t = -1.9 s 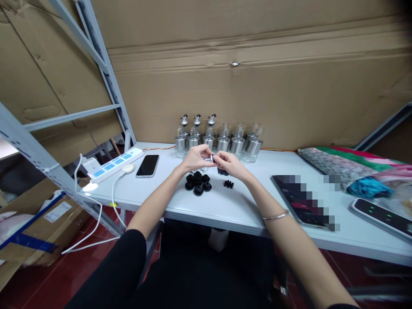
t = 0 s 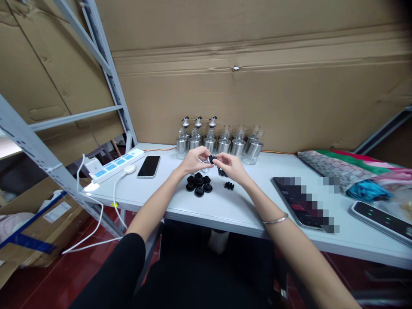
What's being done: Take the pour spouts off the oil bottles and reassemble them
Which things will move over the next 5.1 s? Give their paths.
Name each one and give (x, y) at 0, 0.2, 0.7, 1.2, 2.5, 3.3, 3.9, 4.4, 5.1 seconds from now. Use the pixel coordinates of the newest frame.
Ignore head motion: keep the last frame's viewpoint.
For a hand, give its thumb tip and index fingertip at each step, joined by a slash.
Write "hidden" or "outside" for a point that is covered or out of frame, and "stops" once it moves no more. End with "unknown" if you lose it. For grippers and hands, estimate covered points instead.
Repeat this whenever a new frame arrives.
glass oil bottle with steel sleeve: (187, 137) (187, 137) (187, 137) (187, 137) (187, 137) (187, 137) (187, 137) (186, 136) (228, 140)
silver pour spout: (186, 123) (186, 123) (186, 123) (186, 123) (186, 123) (186, 123) (185, 122) (186, 118) (222, 109)
silver pour spout: (207, 160) (207, 158) (205, 159) (194, 157) (198, 164) hidden hidden hidden hidden
small black spout cap: (212, 159) (213, 156) (211, 158) (225, 151) hidden hidden hidden hidden hidden
left hand: (214, 165)/(209, 158) (213, 164)/(211, 157) (210, 164)/(207, 156) (200, 160)/(198, 150) (205, 170)/(202, 157) (198, 151)/(197, 146) (190, 122)/(187, 116) (192, 116)/(188, 112) (237, 109)/(223, 98)
right hand: (212, 161)/(215, 161) (213, 160)/(214, 159) (212, 160)/(213, 158) (225, 154)/(224, 149) (208, 165)/(208, 161) (211, 158)/(211, 156) (217, 153)/(216, 152) (223, 146)/(221, 145) (214, 149)/(229, 133)

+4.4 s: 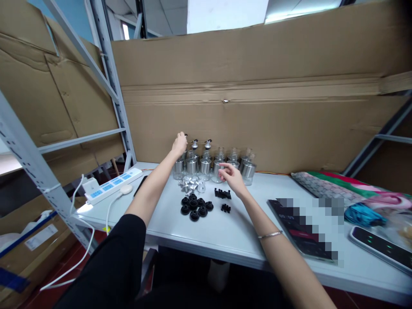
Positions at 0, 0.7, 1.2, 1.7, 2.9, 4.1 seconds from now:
glass oil bottle with steel sleeve: (183, 157) (219, 166) (224, 168) (217, 173) (219, 171) (173, 169)
silver pour spout: (184, 140) (214, 139) (224, 147) (222, 148) (217, 149) (172, 158)
black spout lever: hidden (214, 129) (223, 141) (224, 142) (216, 145) (172, 156)
left hand: (189, 138)/(186, 135) (225, 140)/(214, 129) (246, 145)/(227, 137) (245, 159)/(234, 159) (228, 150)/(225, 143) (177, 157)/(173, 149)
right hand: (218, 167)/(217, 166) (210, 171)/(223, 156) (214, 169)/(230, 160) (210, 190)/(209, 177) (219, 178)/(212, 177) (216, 169)/(221, 161)

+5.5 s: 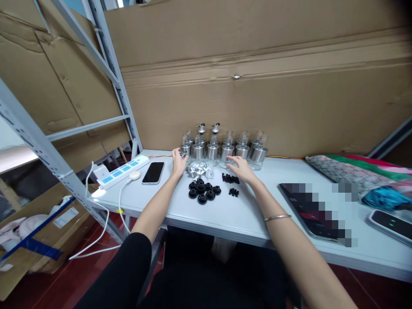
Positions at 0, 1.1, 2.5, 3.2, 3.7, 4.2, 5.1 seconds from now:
silver pour spout: hidden (217, 164) (208, 165) (212, 166) (213, 168) (216, 170) (211, 166)
black spout lever: hidden (218, 162) (227, 174) hidden hidden hidden hidden
right hand: (226, 162)/(227, 157) (211, 164)/(220, 166) (225, 171)/(227, 171) (216, 163)/(216, 167) (215, 161)/(219, 171) (217, 162)/(219, 171) (228, 173)/(231, 178)

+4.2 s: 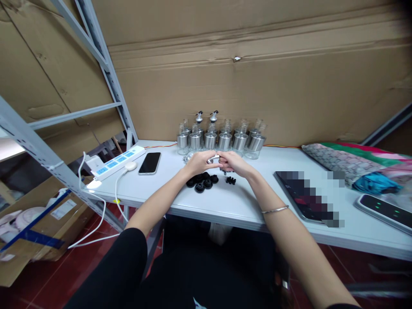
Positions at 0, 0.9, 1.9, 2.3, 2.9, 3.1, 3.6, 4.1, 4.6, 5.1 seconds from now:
small black spout insert: hidden hidden hidden hidden hidden (229, 181) (230, 180) (224, 165) (219, 150) (217, 149)
left hand: (223, 164)/(215, 161) (219, 160)/(211, 157) (220, 161)/(211, 158) (219, 161)/(211, 158) (219, 161)/(211, 158) (219, 161)/(211, 157) (220, 160)/(211, 157) (223, 160)/(223, 141) (221, 156)/(220, 148) (219, 157)/(217, 146)
right hand: (215, 151)/(216, 160) (225, 162)/(228, 167) (224, 178)/(233, 179) (223, 179)/(235, 179) (227, 185)/(235, 180) (228, 186)/(234, 178) (227, 178)/(233, 172) (217, 157)/(213, 159) (218, 146)/(220, 151) (137, 234)/(134, 229)

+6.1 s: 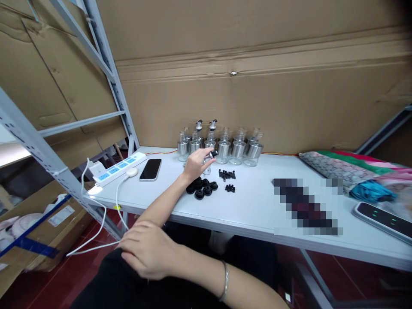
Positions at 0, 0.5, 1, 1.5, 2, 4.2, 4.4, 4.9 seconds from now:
silver pour spout: (209, 156) (209, 157) (209, 157) (212, 158) (207, 156) hidden (214, 167) (212, 165)
small black spout insert: (213, 154) (213, 155) (213, 156) (215, 157) (210, 154) hidden (218, 167) (220, 165)
left hand: (216, 161)/(214, 150) (215, 161)/(213, 151) (213, 159)/(216, 153) (214, 161)/(218, 155) (211, 155)/(213, 153) (220, 170)/(220, 161) (222, 170)/(217, 163) (221, 169)/(214, 162)
right hand: (117, 262)/(115, 255) (155, 198)/(162, 197) (110, 257)/(123, 243) unknown

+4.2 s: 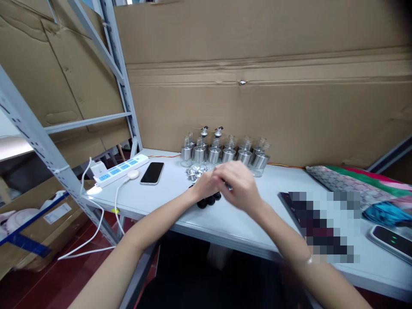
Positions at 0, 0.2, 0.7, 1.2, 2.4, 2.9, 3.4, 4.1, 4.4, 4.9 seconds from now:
silver pour spout: hidden (219, 176) (217, 174) (223, 172) (214, 168) (217, 171) (214, 170) (216, 172) (215, 173) (213, 174)
small black spout insert: hidden (224, 176) (226, 174) (227, 173) (220, 168) (222, 170) (221, 172) (222, 173) (222, 173) (219, 175)
left hand: (225, 179)/(226, 169) (228, 180)/(222, 172) (226, 178)/(219, 170) (228, 178)/(227, 168) (221, 176)/(220, 164) (222, 175)/(224, 167) (219, 180)/(221, 169) (221, 178)/(223, 171) (220, 180)/(221, 171) (220, 183)/(216, 175)
right hand: (215, 177)/(214, 182) (227, 166)/(226, 172) (219, 171)/(222, 178) (227, 169)/(227, 175) (221, 173)/(221, 171) (222, 169)/(222, 168) (221, 176)/(220, 173) (221, 171)/(223, 173) (220, 175)/(223, 174) (221, 177)/(220, 178)

